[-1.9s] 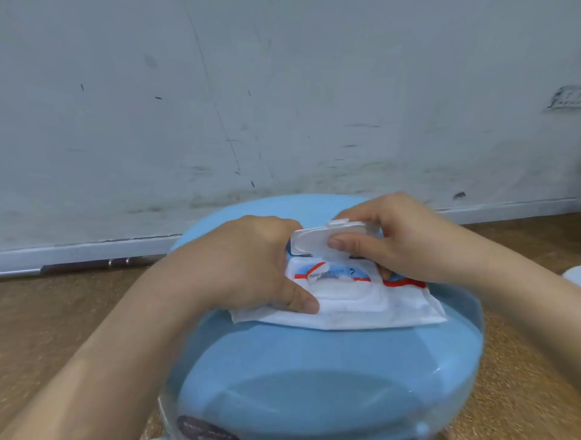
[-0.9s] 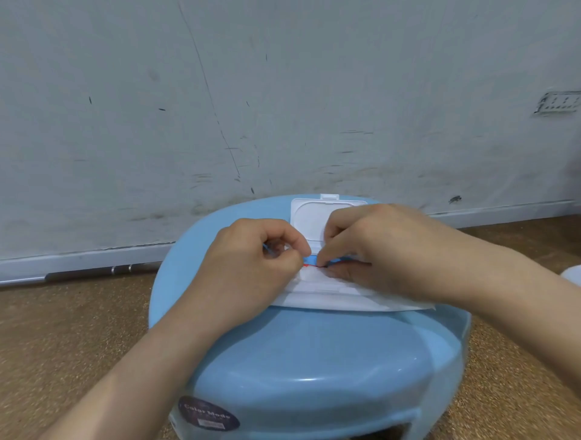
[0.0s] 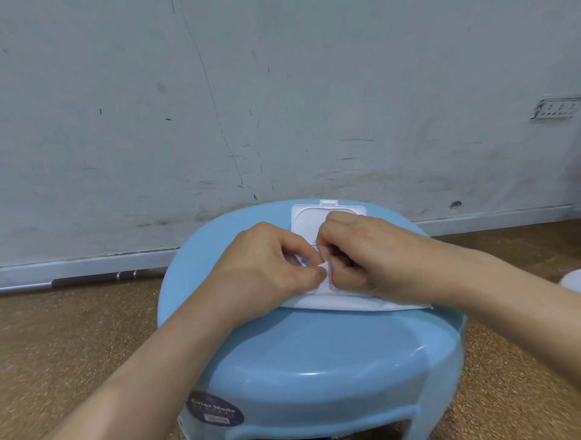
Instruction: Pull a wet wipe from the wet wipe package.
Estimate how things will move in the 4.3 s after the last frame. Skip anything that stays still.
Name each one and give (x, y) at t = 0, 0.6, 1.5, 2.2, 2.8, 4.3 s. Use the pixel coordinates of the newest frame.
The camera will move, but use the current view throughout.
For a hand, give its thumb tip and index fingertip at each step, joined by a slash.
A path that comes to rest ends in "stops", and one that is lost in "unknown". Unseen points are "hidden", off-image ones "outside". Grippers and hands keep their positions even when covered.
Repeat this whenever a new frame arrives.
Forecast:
white wet wipe: hidden (327, 260) (328, 251) (323, 236) (357, 231) (385, 246)
left hand: (329, 267)/(328, 265) (324, 252)/(325, 257) (309, 253)/(305, 254) (312, 235)/(300, 263) (315, 263)/(300, 271) (310, 248)/(286, 181)
right hand: (334, 261)/(332, 264) (328, 266)/(324, 259) (324, 258)/(324, 245) (314, 249)/(322, 223) (380, 195)/(377, 202) (347, 250)/(316, 242)

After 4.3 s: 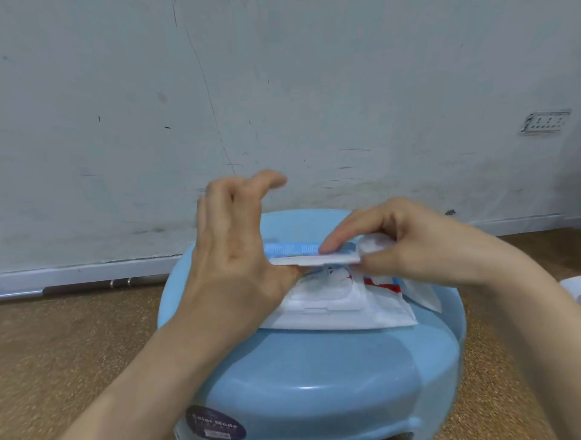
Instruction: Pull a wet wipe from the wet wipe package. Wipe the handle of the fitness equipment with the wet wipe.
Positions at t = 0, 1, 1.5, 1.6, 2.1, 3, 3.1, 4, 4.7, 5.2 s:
blue and white wet wipe package with flip lid: (325, 290) hidden hidden (265, 319) (265, 319) hidden hidden hidden hidden hidden

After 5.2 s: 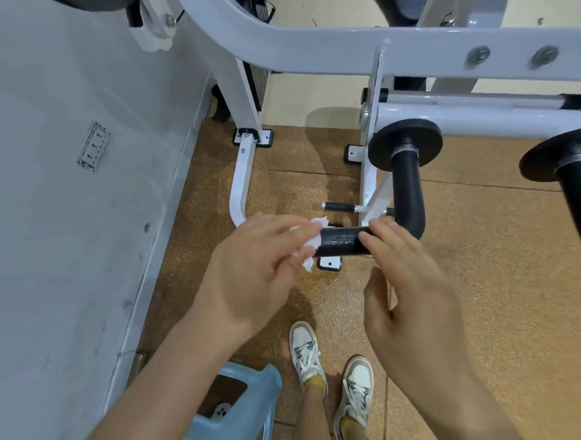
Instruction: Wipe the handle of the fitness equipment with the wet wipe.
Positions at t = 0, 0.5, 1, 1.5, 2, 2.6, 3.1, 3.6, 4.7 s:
white wet wipe: (312, 241) (322, 244) (360, 240) (386, 236) (398, 220) (407, 212) (405, 208) (412, 201) (416, 149)
left hand: (306, 243)/(317, 224) (316, 238)/(315, 221) (351, 241)/(348, 221) (370, 248)/(374, 222) (396, 248)/(402, 229) (365, 260)/(380, 220) (378, 257)/(396, 220) (416, 233)/(417, 183) (405, 149)/(416, 138)
right hand: (374, 277)/(358, 229) (374, 291)/(363, 237) (392, 283)/(369, 242) (419, 267)/(405, 232) (424, 256)/(419, 226) (423, 231)/(416, 216) (419, 203)/(405, 196) (416, 194)/(404, 181) (424, 147)/(423, 141)

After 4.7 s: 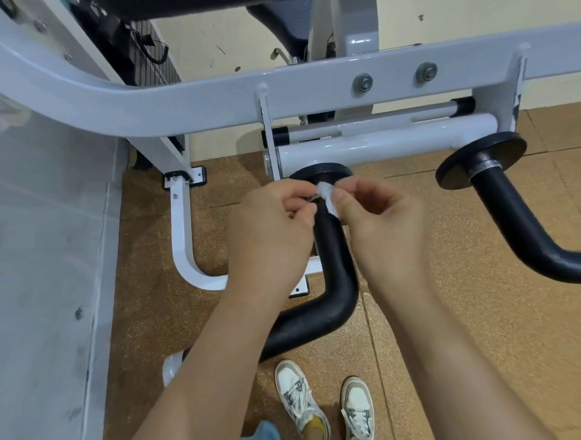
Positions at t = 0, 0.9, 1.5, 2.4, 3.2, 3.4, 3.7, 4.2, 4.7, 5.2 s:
white wet wipe: (327, 196) (320, 200) (314, 230) (316, 232) (309, 229) (318, 273) (325, 259) (297, 295) (281, 302) (189, 337)
left hand: (315, 200)/(323, 185) (321, 186)/(323, 226) (306, 234)/(310, 225) (314, 230)/(320, 218) (306, 226)/(317, 219) (314, 280)/(327, 273) (326, 251)/(326, 281) (296, 294)/(322, 295) (270, 302)/(289, 318) (183, 332)/(204, 337)
right hand: (335, 191)/(332, 186) (345, 223)/(324, 187) (356, 247)/(336, 225) (359, 255)/(337, 243) (363, 256)/(341, 252) (366, 262)/(344, 256) (370, 272)/(347, 256) (327, 316)/(336, 245) (302, 332)/(320, 266) (283, 361)/(332, 262)

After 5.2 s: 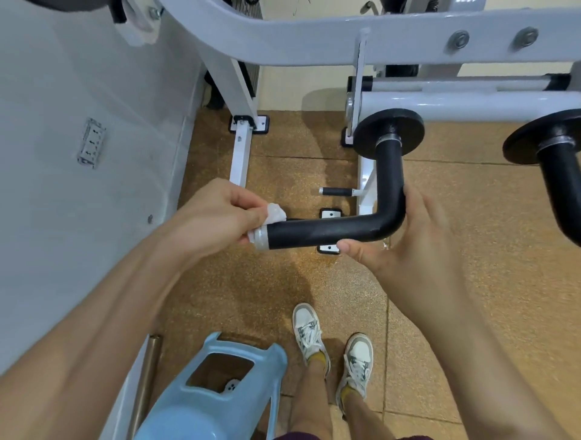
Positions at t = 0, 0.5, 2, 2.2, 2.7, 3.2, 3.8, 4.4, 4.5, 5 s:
white wet wipe: (271, 216) (279, 285) (316, 250) (325, 250) (371, 246) (391, 237) (406, 203) (408, 176) (407, 171) (403, 178)
left hand: (267, 212)/(282, 218) (285, 284)/(278, 271) (309, 236)/(321, 216) (317, 233)/(328, 211) (357, 231)/(365, 220) (375, 236)/(384, 216) (401, 204)/(401, 168) (413, 202)/(407, 150) (411, 202)/(405, 150) (421, 204)/(408, 149)
right hand: (336, 245)/(388, 190) (315, 276)/(360, 231) (306, 250)/(303, 230) (318, 249)/(318, 233) (366, 245)/(372, 229) (393, 234)/(402, 222) (405, 210)/(407, 189) (408, 184)/(402, 173) (409, 177)/(412, 164) (401, 183)/(404, 170)

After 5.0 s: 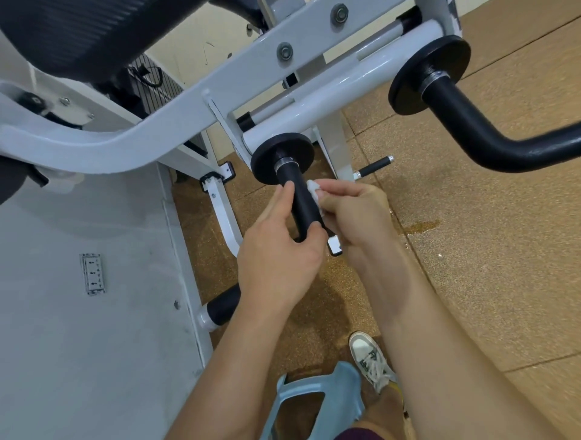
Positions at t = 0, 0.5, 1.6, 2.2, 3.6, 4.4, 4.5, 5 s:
white wet wipe: (314, 191) hidden (293, 170) hidden outside outside outside outside
left hand: (323, 220)/(292, 173) (318, 199)/(300, 177) (294, 195)/(302, 166) unknown
right hand: (315, 195)/(310, 184) (307, 180)/(292, 177) (299, 161)/(296, 163) unknown

